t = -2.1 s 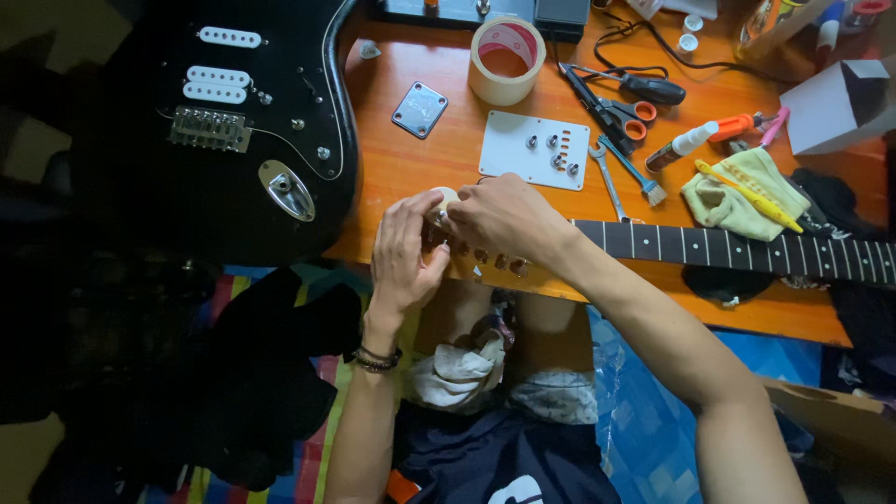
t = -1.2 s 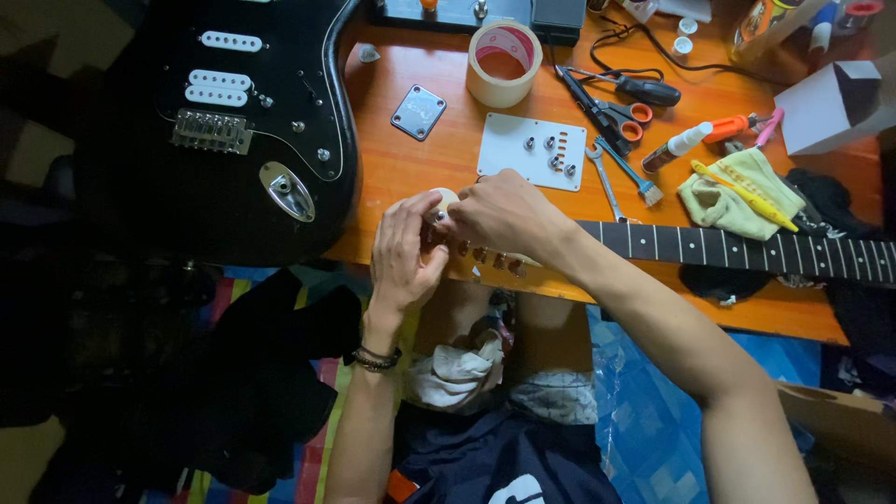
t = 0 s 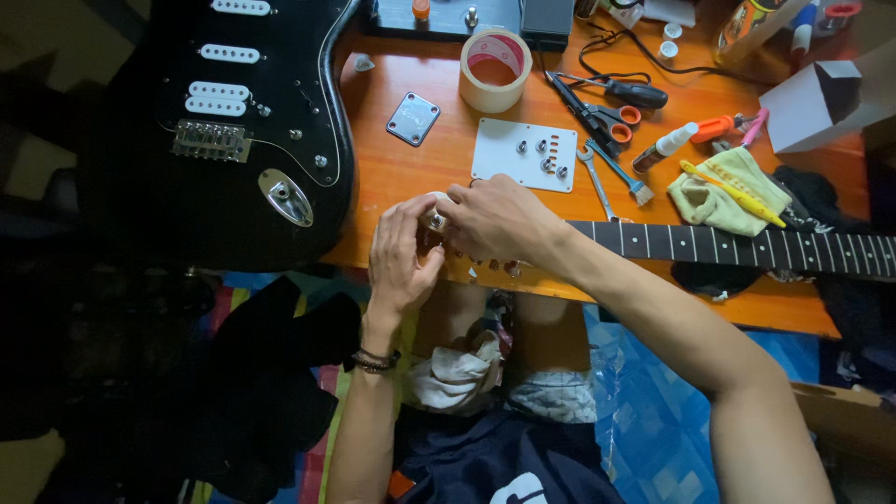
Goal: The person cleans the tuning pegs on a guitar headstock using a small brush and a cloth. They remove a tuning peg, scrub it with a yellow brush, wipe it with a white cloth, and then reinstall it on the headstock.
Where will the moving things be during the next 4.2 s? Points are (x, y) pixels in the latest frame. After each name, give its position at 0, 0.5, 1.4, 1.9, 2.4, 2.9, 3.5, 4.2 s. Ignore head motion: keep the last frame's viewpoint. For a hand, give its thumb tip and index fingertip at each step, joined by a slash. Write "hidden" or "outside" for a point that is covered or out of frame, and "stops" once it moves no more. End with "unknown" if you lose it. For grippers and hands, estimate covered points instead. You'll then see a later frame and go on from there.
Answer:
right hand: (449, 230)/(456, 215) (453, 231)/(455, 210) (464, 220)/(455, 215) (470, 235)/(456, 207) (467, 229)/(457, 215) (465, 244)/(464, 223) (462, 221)/(472, 213) (467, 239)/(454, 218)

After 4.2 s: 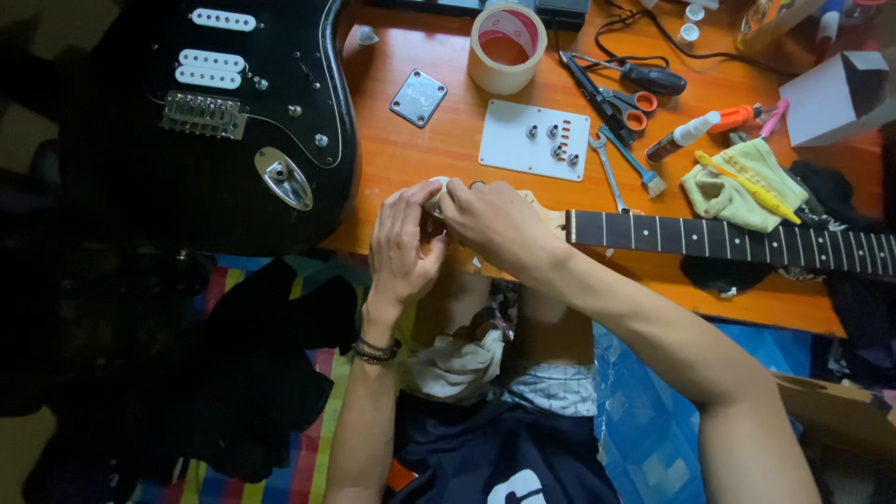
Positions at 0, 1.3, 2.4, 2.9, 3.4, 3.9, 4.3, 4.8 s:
small silver wrench: (608, 172) (608, 172) (608, 172) (608, 172) (604, 154) (607, 154) (611, 147) (500, 162)
right hand: (470, 226)/(458, 204) (477, 209)/(464, 202) (451, 222)/(459, 211) (605, 155)/(625, 158) (607, 165)/(610, 187) (613, 156)/(627, 163) (614, 157)/(618, 155) (510, 174)/(510, 186)

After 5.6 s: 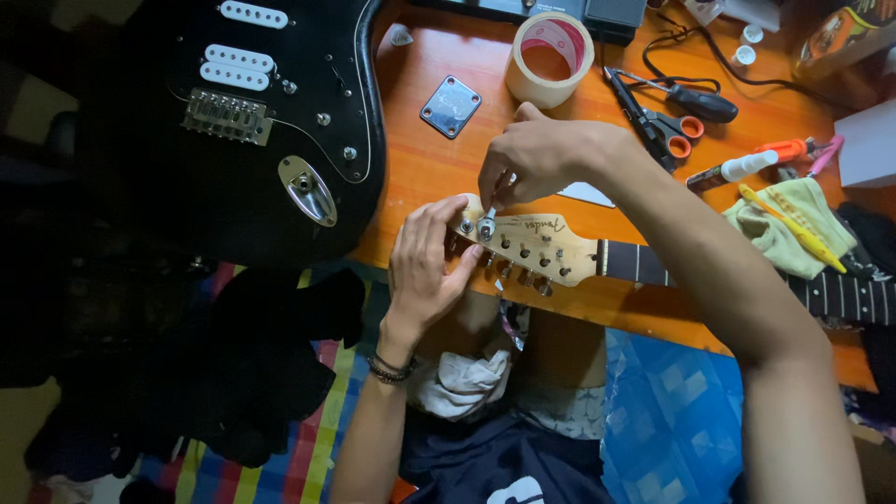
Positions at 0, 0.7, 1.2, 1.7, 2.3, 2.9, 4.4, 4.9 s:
small silver wrench: (501, 190) (496, 198) (526, 210) (534, 228) (524, 200) (499, 198) (694, 201) (684, 223)
left hand: (480, 247)/(464, 199) (481, 246)/(465, 200) (482, 246)/(463, 199) (481, 246)/(464, 199) (482, 247)/(464, 200) (481, 248)/(464, 200) (485, 249)/(487, 222) (487, 242)/(487, 225)
right hand: (492, 206)/(494, 210) (486, 221)/(492, 194) (509, 219)/(507, 213) (530, 235)/(515, 221) (515, 211)/(506, 212) (491, 218)/(491, 212) (681, 208)/(675, 204) (667, 220)/(660, 216)

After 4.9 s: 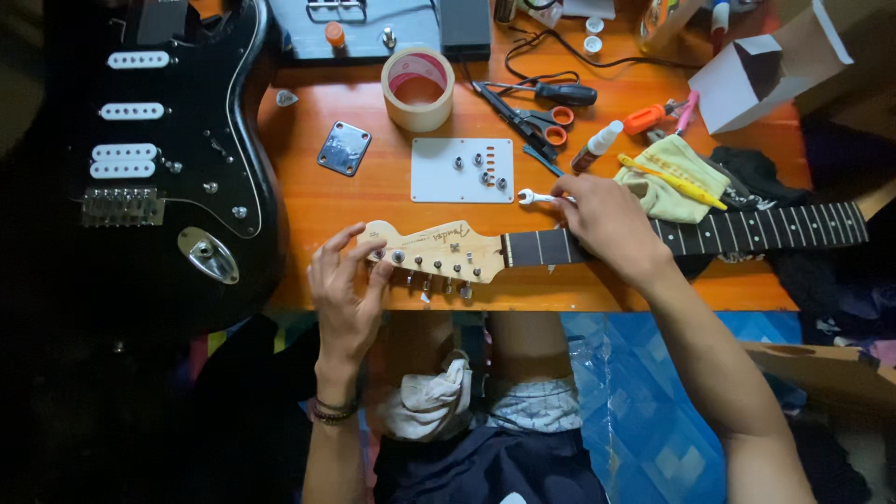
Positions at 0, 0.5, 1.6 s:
small silver wrench: (557, 200) (554, 198) (580, 206)
chrome tuning peg bushing: (459, 164) (459, 164) (491, 269)
left hand: (387, 261)/(385, 245) (453, 171)/(454, 152) (484, 276)/(495, 259)
right hand: (557, 201)/(552, 199) (558, 196)/(555, 204) (676, 182)/(689, 158)

